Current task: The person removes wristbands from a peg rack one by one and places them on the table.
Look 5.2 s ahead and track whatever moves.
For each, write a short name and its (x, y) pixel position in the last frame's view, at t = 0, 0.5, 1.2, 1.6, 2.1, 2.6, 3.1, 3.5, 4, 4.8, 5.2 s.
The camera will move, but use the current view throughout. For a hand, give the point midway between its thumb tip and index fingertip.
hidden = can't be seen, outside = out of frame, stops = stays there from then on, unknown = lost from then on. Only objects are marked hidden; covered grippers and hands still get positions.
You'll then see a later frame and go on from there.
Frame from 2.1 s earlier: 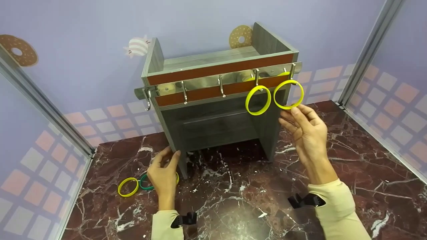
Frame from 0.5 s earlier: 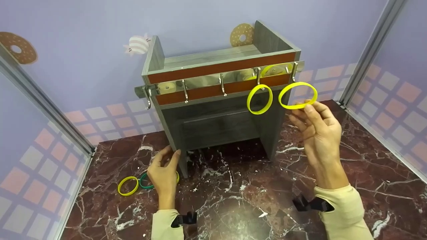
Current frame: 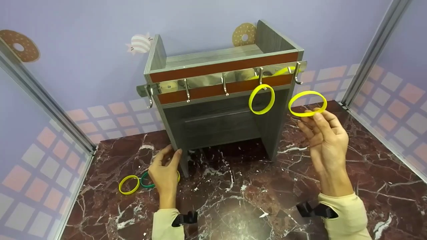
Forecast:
yellow wristband: (308, 103) (308, 110) (308, 115) (306, 120) (296, 130) (291, 138) (289, 145) (286, 150) (285, 153) (284, 156) (285, 157)
right hand: (313, 110) (314, 115) (315, 117) (313, 119) (303, 127) (298, 135) (295, 141) (292, 146) (291, 148) (289, 152) (290, 153)

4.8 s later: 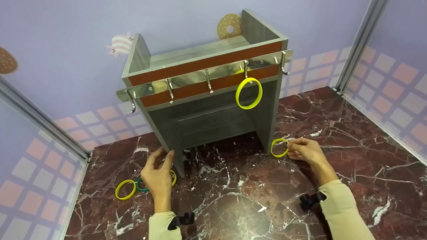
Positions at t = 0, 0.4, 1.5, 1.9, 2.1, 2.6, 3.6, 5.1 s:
right hand: (285, 143) (286, 144) (287, 144) (287, 144) (287, 145) (287, 145) (287, 129) (255, 99)

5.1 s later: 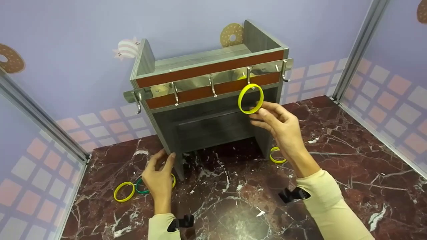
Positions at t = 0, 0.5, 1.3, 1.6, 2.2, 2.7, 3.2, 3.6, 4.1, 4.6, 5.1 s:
yellow wristband: (251, 99) (252, 99) (256, 98) (264, 104) (275, 113) (283, 116) (293, 115) (301, 115) (299, 122) (296, 132) (296, 139)
right hand: (256, 105) (256, 105) (262, 102) (269, 107) (281, 116) (289, 118) (300, 116) (307, 116) (304, 122) (300, 131) (301, 137)

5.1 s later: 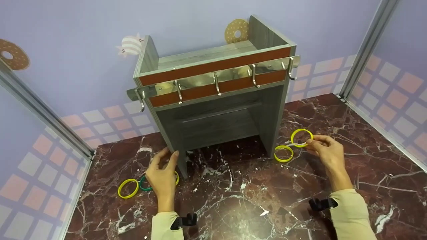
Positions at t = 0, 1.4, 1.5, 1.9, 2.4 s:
yellow wristband: (302, 138) (301, 145) (301, 146) stops
right hand: (307, 136) (305, 143) (306, 144) (305, 147) (306, 149)

